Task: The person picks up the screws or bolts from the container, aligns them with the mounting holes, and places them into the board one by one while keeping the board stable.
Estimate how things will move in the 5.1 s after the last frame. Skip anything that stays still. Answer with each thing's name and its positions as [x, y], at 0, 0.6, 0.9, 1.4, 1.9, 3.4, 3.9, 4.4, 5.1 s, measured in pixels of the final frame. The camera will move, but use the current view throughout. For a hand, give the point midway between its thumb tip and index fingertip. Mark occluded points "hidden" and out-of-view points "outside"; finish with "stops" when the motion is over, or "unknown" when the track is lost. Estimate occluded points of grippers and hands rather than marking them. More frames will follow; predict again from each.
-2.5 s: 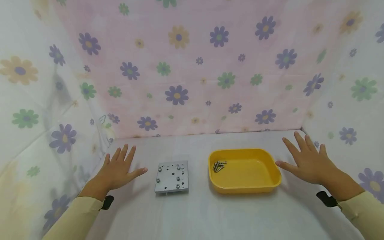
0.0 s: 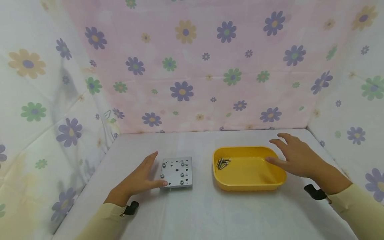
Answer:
left hand: [158, 166] [163, 168] [164, 169] [163, 170] stops
right hand: [264, 151] [256, 153] [253, 154] [248, 156] [242, 158] [228, 155] [225, 156] [223, 158] [220, 162]

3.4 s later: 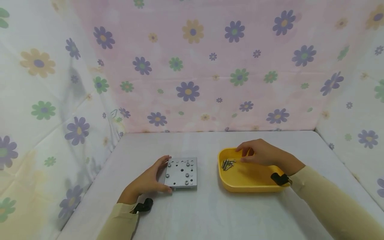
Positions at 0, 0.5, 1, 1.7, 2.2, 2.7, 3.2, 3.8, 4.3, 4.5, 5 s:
silver metal bolt: hidden hidden hidden hidden hidden hidden hidden [228, 165] [228, 163] [228, 161] [227, 154]
right hand: [234, 157] [231, 157] [228, 159] [225, 163] [225, 164] [225, 165] [226, 166] [226, 165] [226, 161] [226, 159] [224, 150]

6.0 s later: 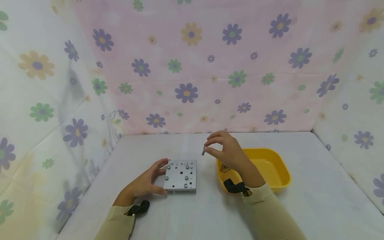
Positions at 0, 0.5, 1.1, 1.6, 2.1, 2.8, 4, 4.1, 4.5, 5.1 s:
silver metal bolt: [204, 151] [192, 158] [183, 164] [181, 169] [181, 169] stops
right hand: [201, 149] [189, 156] [179, 161] [178, 164] [177, 165] [176, 169] stops

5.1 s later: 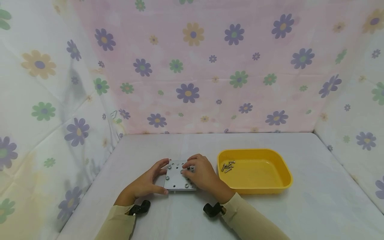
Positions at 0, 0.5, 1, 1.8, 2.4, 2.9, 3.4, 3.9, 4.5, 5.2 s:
right hand: [178, 171] [179, 169] [182, 165] [195, 163] [206, 160] [215, 158] [221, 158] [223, 162] [223, 165] [222, 167]

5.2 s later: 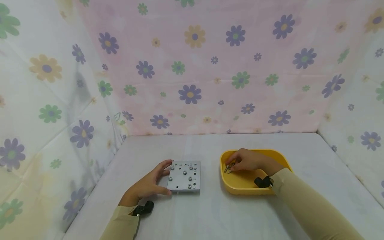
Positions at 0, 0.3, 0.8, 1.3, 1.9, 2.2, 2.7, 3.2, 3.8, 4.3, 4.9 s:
small silver metal screw: hidden hidden hidden hidden [231, 164] [231, 159] [230, 154] [231, 149] [222, 151] [216, 155] [209, 160]
right hand: [225, 168] [225, 168] [226, 170] [226, 169] [228, 162] [228, 156] [227, 152] [228, 147] [219, 150] [212, 154] [206, 160]

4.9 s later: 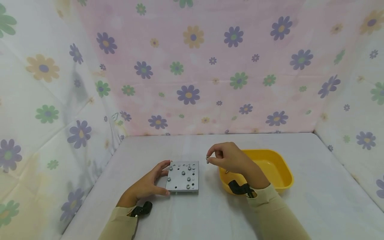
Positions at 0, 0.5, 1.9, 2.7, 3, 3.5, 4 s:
small silver metal screw: [208, 161] [203, 167] [194, 179] stops
right hand: [204, 160] [199, 166] [190, 178] stops

